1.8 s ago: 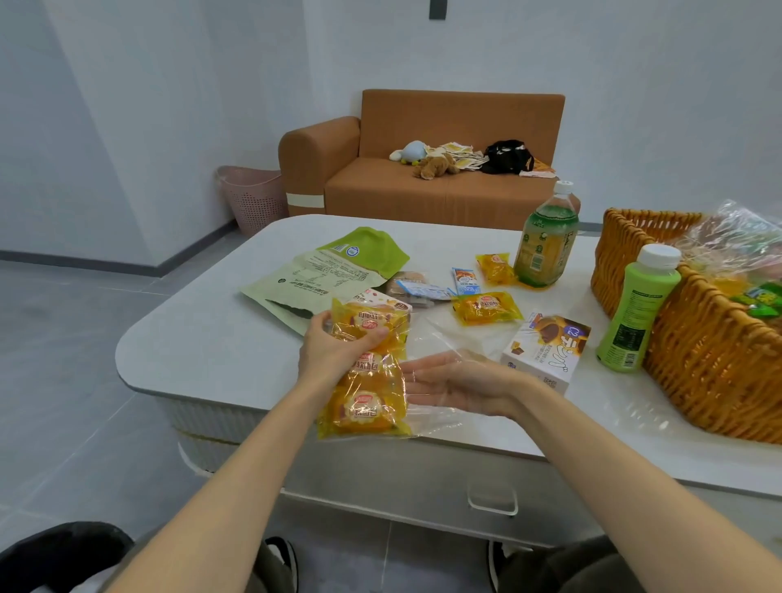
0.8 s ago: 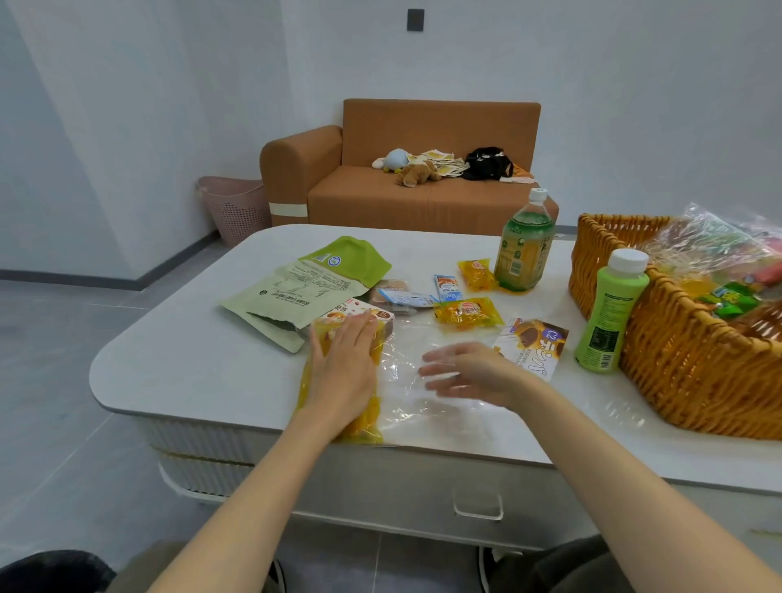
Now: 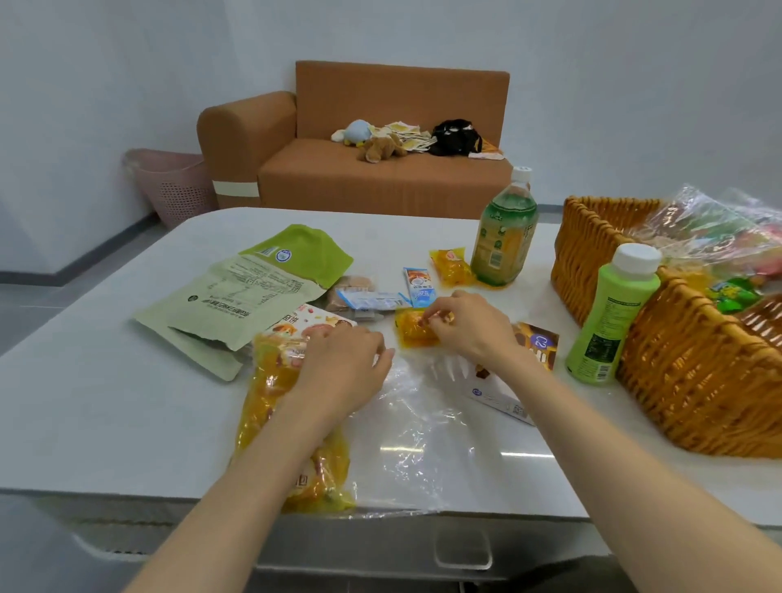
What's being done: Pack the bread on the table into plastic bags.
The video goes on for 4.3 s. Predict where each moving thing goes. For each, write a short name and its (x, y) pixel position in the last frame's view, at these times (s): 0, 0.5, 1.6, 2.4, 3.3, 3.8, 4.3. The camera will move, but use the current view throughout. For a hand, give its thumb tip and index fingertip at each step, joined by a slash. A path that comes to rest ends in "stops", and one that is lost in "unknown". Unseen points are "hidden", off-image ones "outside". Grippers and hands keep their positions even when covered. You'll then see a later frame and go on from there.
clear plastic bag of bread: (348, 428) (355, 438) (345, 441) (327, 452) (328, 454) (331, 461) (353, 458)
yellow wrapped bread: (451, 265) (448, 262) (437, 336) (397, 454) (367, 470) (363, 490) (365, 498)
left hand: (390, 339)/(382, 345) (415, 330)/(420, 288) (358, 370)/(342, 322) (320, 461)/(297, 375) (323, 451)/(298, 372) (339, 432)/(301, 374) (380, 450)/(301, 372)
right hand: (432, 310)/(423, 309) (439, 281)/(436, 259) (453, 351)/(447, 316) (416, 469)/(397, 427) (372, 481)/(378, 457) (382, 506)/(387, 486) (451, 399)/(454, 392)

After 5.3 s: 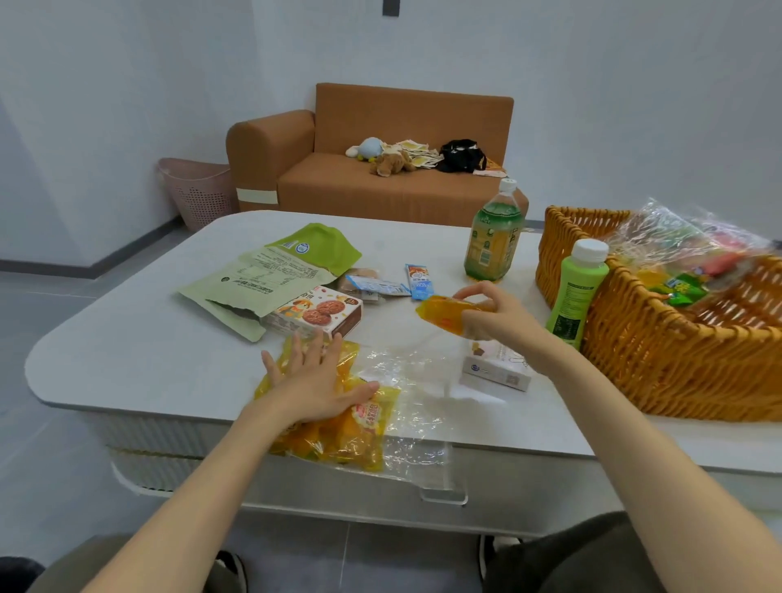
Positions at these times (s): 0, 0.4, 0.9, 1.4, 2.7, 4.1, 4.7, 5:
clear plastic bag of bread: (360, 410) (364, 408) (359, 405) (358, 400) (338, 409) (320, 410) (326, 405) (346, 412)
yellow wrapped bread: (364, 424) (364, 424) (364, 424) (364, 424) (352, 422) (350, 420) (344, 413) (365, 423)
yellow wrapped bread: (452, 315) (457, 388) (424, 373) (394, 363) (373, 362) (348, 364) (353, 364) (373, 371)
left hand: (376, 385)/(339, 332) (370, 375)/(340, 332) (380, 387)/(338, 331) (382, 396)/(342, 323) (354, 342)/(351, 350) (346, 352)/(346, 339) (342, 356)/(342, 342) (360, 362)/(358, 346)
right hand: (455, 318)/(453, 297) (468, 391)/(446, 369) (429, 387)/(436, 372) (396, 372)/(401, 348) (390, 370)/(390, 364) (385, 401)/(387, 409) (370, 424)/(363, 435) (407, 345)/(424, 339)

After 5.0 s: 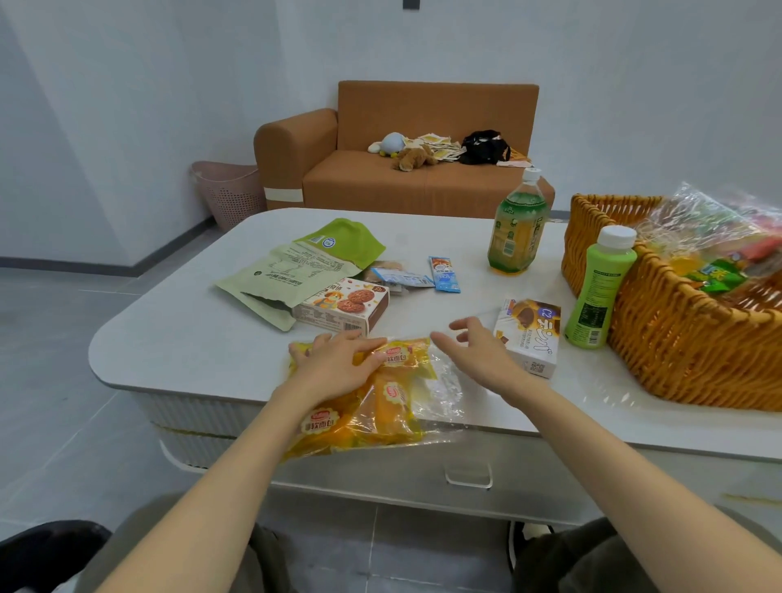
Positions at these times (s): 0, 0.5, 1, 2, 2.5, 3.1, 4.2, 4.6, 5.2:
clear plastic bag of bread: (373, 396) (401, 401) (459, 373) (452, 340) (449, 346) (432, 357) (425, 359) (424, 358) (430, 357)
yellow wrapped bread: (391, 406) (415, 414) (479, 393) (451, 358) (443, 360) (413, 369) (406, 371) (406, 371) (410, 362)
yellow wrapped bread: (398, 357) (437, 360) (504, 346) (497, 344) (492, 359) (470, 372) (463, 374) (463, 374) (467, 365)
left hand: (386, 349)/(384, 334) (405, 338)/(406, 326) (430, 332)/(435, 317) (440, 420)/(450, 359) (434, 403)/(442, 390) (378, 399)/(394, 394) (376, 402)/(355, 395) (377, 406)/(364, 404) (364, 394)/(373, 389)
right hand: (431, 332)/(447, 327) (436, 355)/(467, 363) (505, 341)/(540, 354) (520, 396)/(543, 370) (510, 390)/(494, 371) (487, 405)/(473, 396) (463, 392)/(494, 400) (484, 399)/(487, 397) (487, 384)/(500, 381)

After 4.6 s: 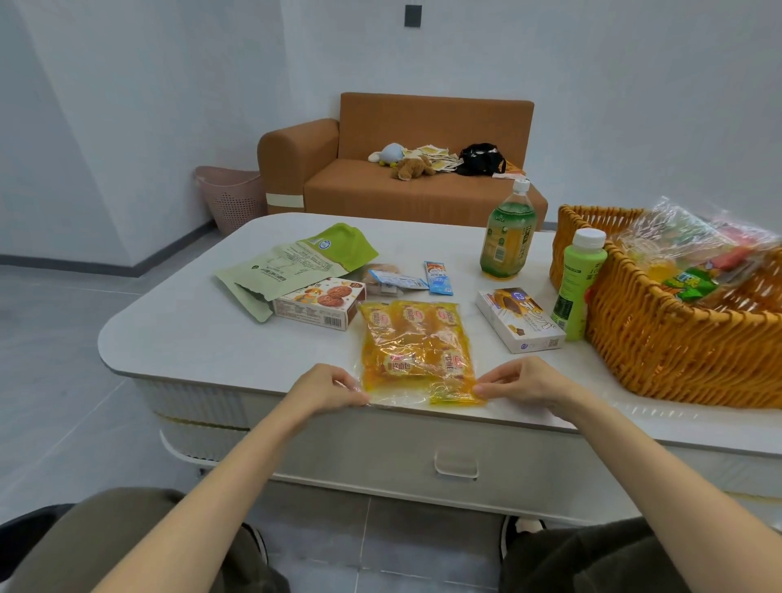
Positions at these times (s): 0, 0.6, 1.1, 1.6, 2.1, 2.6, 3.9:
yellow wrapped bread: (398, 364) (403, 355) (377, 344) (385, 349) (393, 352) (399, 349) (408, 364)
yellow wrapped bread: (452, 367) (456, 358) (429, 358) (438, 363) (444, 361) (450, 354) (459, 377)
left hand: (370, 396)/(359, 394) (358, 384)/(367, 380) (427, 365)/(425, 371) (393, 366)/(390, 371) (362, 370)/(369, 370) (362, 355)/(359, 371) (441, 396)/(422, 417)
right hand: (470, 390)/(474, 390) (473, 375)/(486, 375) (437, 377)/(455, 371) (446, 384)/(470, 376) (458, 382)/(480, 372) (466, 389)/(448, 365) (506, 370)/(489, 349)

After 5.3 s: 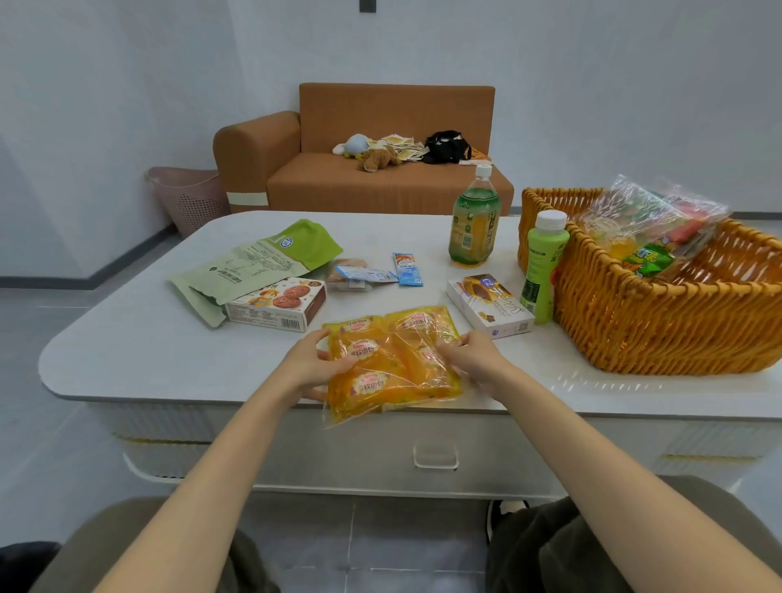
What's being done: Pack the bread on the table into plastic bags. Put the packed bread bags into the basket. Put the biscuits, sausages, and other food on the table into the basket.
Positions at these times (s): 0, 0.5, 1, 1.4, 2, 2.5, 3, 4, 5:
clear plastic bag of bread: (391, 361) (407, 353) (437, 332) (476, 300) (601, 161) (592, 216) (563, 248) (585, 236) (604, 208)
yellow wrapped bread: (429, 367) (409, 306) (406, 308) (494, 234) outside (649, 128) hidden hidden hidden
yellow wrapped bread: (422, 326) (449, 361) (511, 335) (603, 276) (781, 82) (664, 171) hidden hidden hidden
left hand: (358, 357)/(333, 327) (361, 315)/(322, 273) (436, 241)/(401, 262) (521, 163)/(519, 179) outside (613, 206)/(588, 185) (603, 224)/(574, 214) (595, 183)/(582, 166) (307, 325)/(299, 285)
right hand: (439, 346)/(454, 352) (440, 322)/(457, 312) (469, 282)/(467, 271) (605, 213)/(582, 214) outside (708, 133)/(683, 148) (605, 200)/(609, 160) (653, 163)/(642, 138) (389, 287)/(380, 265)

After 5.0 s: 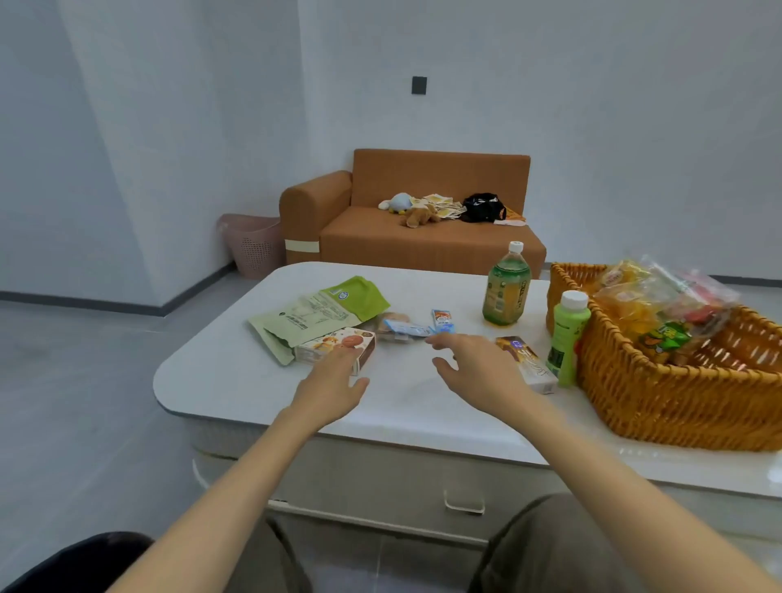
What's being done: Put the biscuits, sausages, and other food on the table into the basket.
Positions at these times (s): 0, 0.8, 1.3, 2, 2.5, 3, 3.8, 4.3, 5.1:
white cookie box with red cookie picture: (336, 347) (349, 351) (352, 358) (340, 365) (337, 362) (334, 365) (334, 373) stops
clear pack of brown biscuits: (392, 324) (392, 324) (398, 329) (411, 357) (414, 360) (412, 370) (412, 384) (414, 393) (404, 363)
blue sausage packet: (411, 329) (425, 329) (435, 329) (442, 353) (439, 348) (439, 348) (435, 364) (449, 370) (488, 363)
blue sausage packet: (442, 322) (442, 322) (442, 322) (442, 322) (446, 320) (457, 340) (440, 369) (450, 377) (485, 360)
left hand: (366, 374)/(361, 341) (362, 371)/(353, 342) (369, 366)/(367, 355) (420, 361)/(418, 341) (427, 359)/(423, 343) (422, 373)/(416, 360) (412, 369)/(403, 352) (424, 377)/(395, 338) (410, 342)/(401, 348)
right hand: (434, 351)/(427, 332) (389, 339)/(379, 320) (405, 343)/(403, 339) (442, 352)/(431, 351) (450, 325)/(452, 312) (457, 335)/(465, 330) (436, 357)/(442, 345) (435, 364)/(446, 363) (469, 331)/(475, 334)

